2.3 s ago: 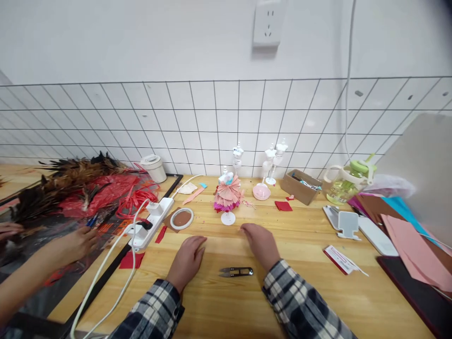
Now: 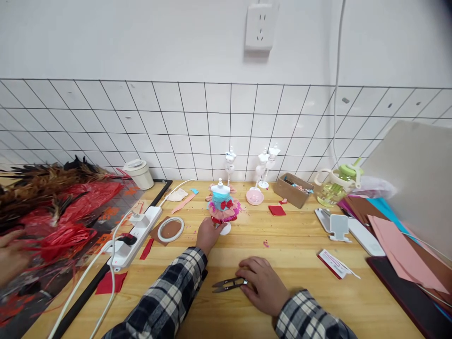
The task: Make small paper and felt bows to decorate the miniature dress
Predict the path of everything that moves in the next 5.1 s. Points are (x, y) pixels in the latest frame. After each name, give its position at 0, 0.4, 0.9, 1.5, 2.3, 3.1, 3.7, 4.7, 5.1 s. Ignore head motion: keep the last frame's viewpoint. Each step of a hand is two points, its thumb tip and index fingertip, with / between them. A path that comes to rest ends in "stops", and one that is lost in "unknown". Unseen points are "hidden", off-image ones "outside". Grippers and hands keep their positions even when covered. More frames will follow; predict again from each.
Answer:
black thread snips: (230, 284) (230, 284) (231, 287) (241, 276) (239, 277) (239, 277) (239, 277) (239, 277) (240, 263)
red paper square: (277, 210) (277, 210) (277, 210) (277, 210) (278, 206) (271, 219) (232, 256) (222, 255) (209, 248)
left hand: (224, 223)/(220, 222) (221, 227)/(218, 224) (161, 258)/(166, 250) (177, 271)/(181, 262) (229, 239)/(229, 227) (214, 269)/(219, 262) (232, 265)/(229, 249) (221, 254)/(226, 255) (209, 247)/(212, 243)
right hand: (244, 287)/(236, 277) (245, 288)/(237, 277) (245, 289)/(236, 279) (255, 269)/(248, 263) (284, 212)/(282, 210) (276, 224)/(276, 214) (233, 256)/(236, 256) (236, 264)/(234, 254) (241, 263)/(242, 264)

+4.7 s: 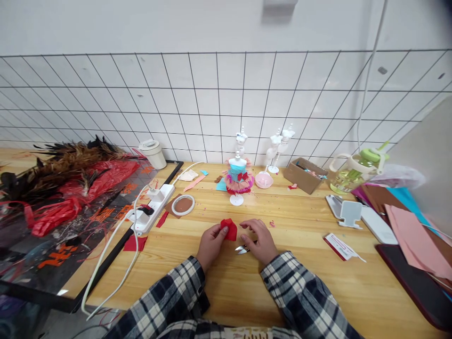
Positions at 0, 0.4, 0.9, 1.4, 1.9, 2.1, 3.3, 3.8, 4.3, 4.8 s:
black thread snips: (242, 250) (245, 237) (233, 241) (234, 243) (237, 245) (237, 245) (236, 244) (237, 245) stops
red paper square: (229, 229) (217, 222) (216, 221) (220, 223) (223, 225) (223, 225) (224, 231) stops
left hand: (228, 228)/(232, 229) (218, 221)/(220, 218) (218, 220)/(218, 216) (221, 223)/(223, 218) (225, 226)/(227, 222) (225, 226)/(227, 222) (228, 230)/(230, 233) (228, 231)/(229, 234) (230, 234)/(229, 234) (229, 234)/(229, 238)
right hand: (242, 237)/(241, 229) (247, 237)/(247, 238) (227, 245)/(226, 243) (235, 236)/(228, 243) (237, 235)/(232, 245) (237, 235)/(233, 245) (236, 237)/(233, 248) stops

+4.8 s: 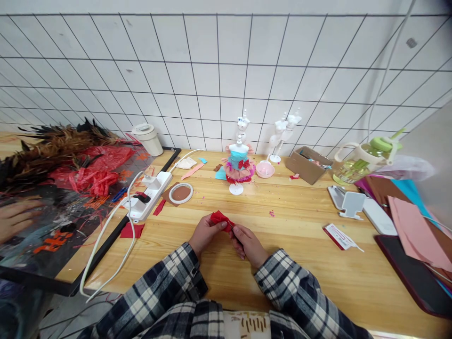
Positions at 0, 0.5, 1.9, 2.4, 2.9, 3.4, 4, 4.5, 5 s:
black thread snips: (236, 237) (236, 236) (236, 237) (248, 229) (242, 232) (235, 247) (248, 225) (249, 221) (237, 226)
red paper square: (222, 220) (224, 223) (225, 229) (226, 228) (224, 243) (222, 241) (231, 235) (223, 223) (223, 223)
left hand: (227, 223)/(227, 227) (231, 226)/(230, 227) (232, 228)/(230, 229) (226, 218)/(225, 231) (231, 220)/(228, 241) (222, 217)/(239, 234) (235, 231)/(238, 227) (228, 223)/(229, 218) (226, 217)/(228, 215)
right hand: (234, 226)/(232, 237) (236, 225)/(234, 237) (234, 227)/(232, 236) (236, 230)/(237, 220) (233, 236)/(230, 221) (230, 246)/(220, 240) (238, 223)/(241, 225) (242, 218)/(240, 221) (241, 222)/(240, 231)

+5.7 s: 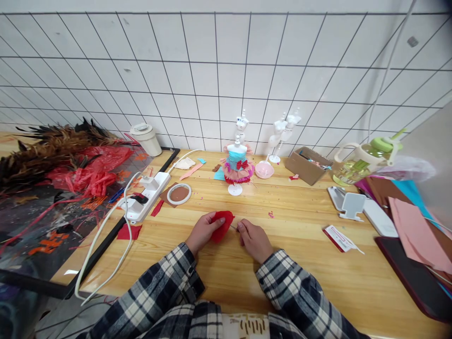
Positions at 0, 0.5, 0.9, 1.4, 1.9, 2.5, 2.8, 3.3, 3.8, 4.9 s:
left hand: (226, 219)/(227, 219) (227, 222)/(227, 214) stops

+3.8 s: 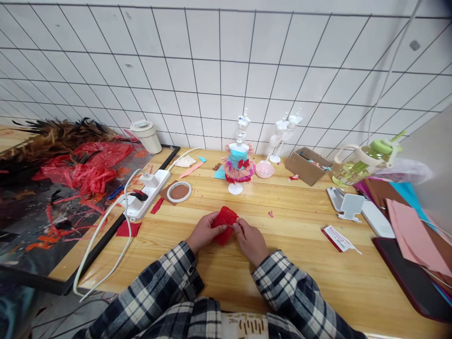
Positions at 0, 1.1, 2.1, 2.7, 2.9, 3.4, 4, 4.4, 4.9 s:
black thread snips: (235, 224) hidden hidden hidden hidden hidden hidden (241, 219) (238, 215)
red paper square: (225, 225) (229, 229) (228, 235) (229, 239) (228, 240) (229, 239) (228, 242) (224, 227) (223, 234)
small red paper offcut: hidden hidden hidden hidden hidden (235, 220) (232, 222) (233, 206) (232, 211)
left hand: (230, 226)/(230, 218) (229, 224)/(228, 215) (232, 230)/(233, 219) (232, 233)/(235, 224) (233, 233)/(235, 224) (232, 232)/(234, 218) (233, 234)/(235, 228) (225, 219)/(224, 207) (228, 223)/(229, 213)
right hand: (234, 224)/(234, 230) (235, 224)/(234, 227) (233, 226)/(233, 228) (232, 228)/(232, 229) (232, 228)/(231, 228) (234, 225)/(232, 226) (233, 227)/(233, 229) (240, 221)/(243, 217) (235, 217)/(236, 213)

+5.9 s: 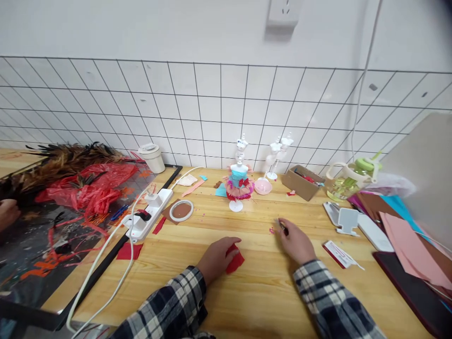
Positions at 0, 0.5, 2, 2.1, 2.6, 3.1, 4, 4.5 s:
black thread snips: (284, 228) (300, 238) (295, 239) stops
red paper square: (234, 261) (228, 258) (234, 237) (234, 238) (235, 239) (235, 241) (235, 244) (236, 247)
left hand: (236, 253)/(241, 243) (225, 256)/(226, 255) (233, 252)/(233, 252) (233, 252)/(233, 252) (233, 250)/(234, 252) (233, 250)/(233, 252) (231, 249)/(233, 250) (232, 249)/(233, 248)
right hand: (279, 229)/(279, 220) (302, 242)/(300, 230) (238, 249)/(237, 250) stops

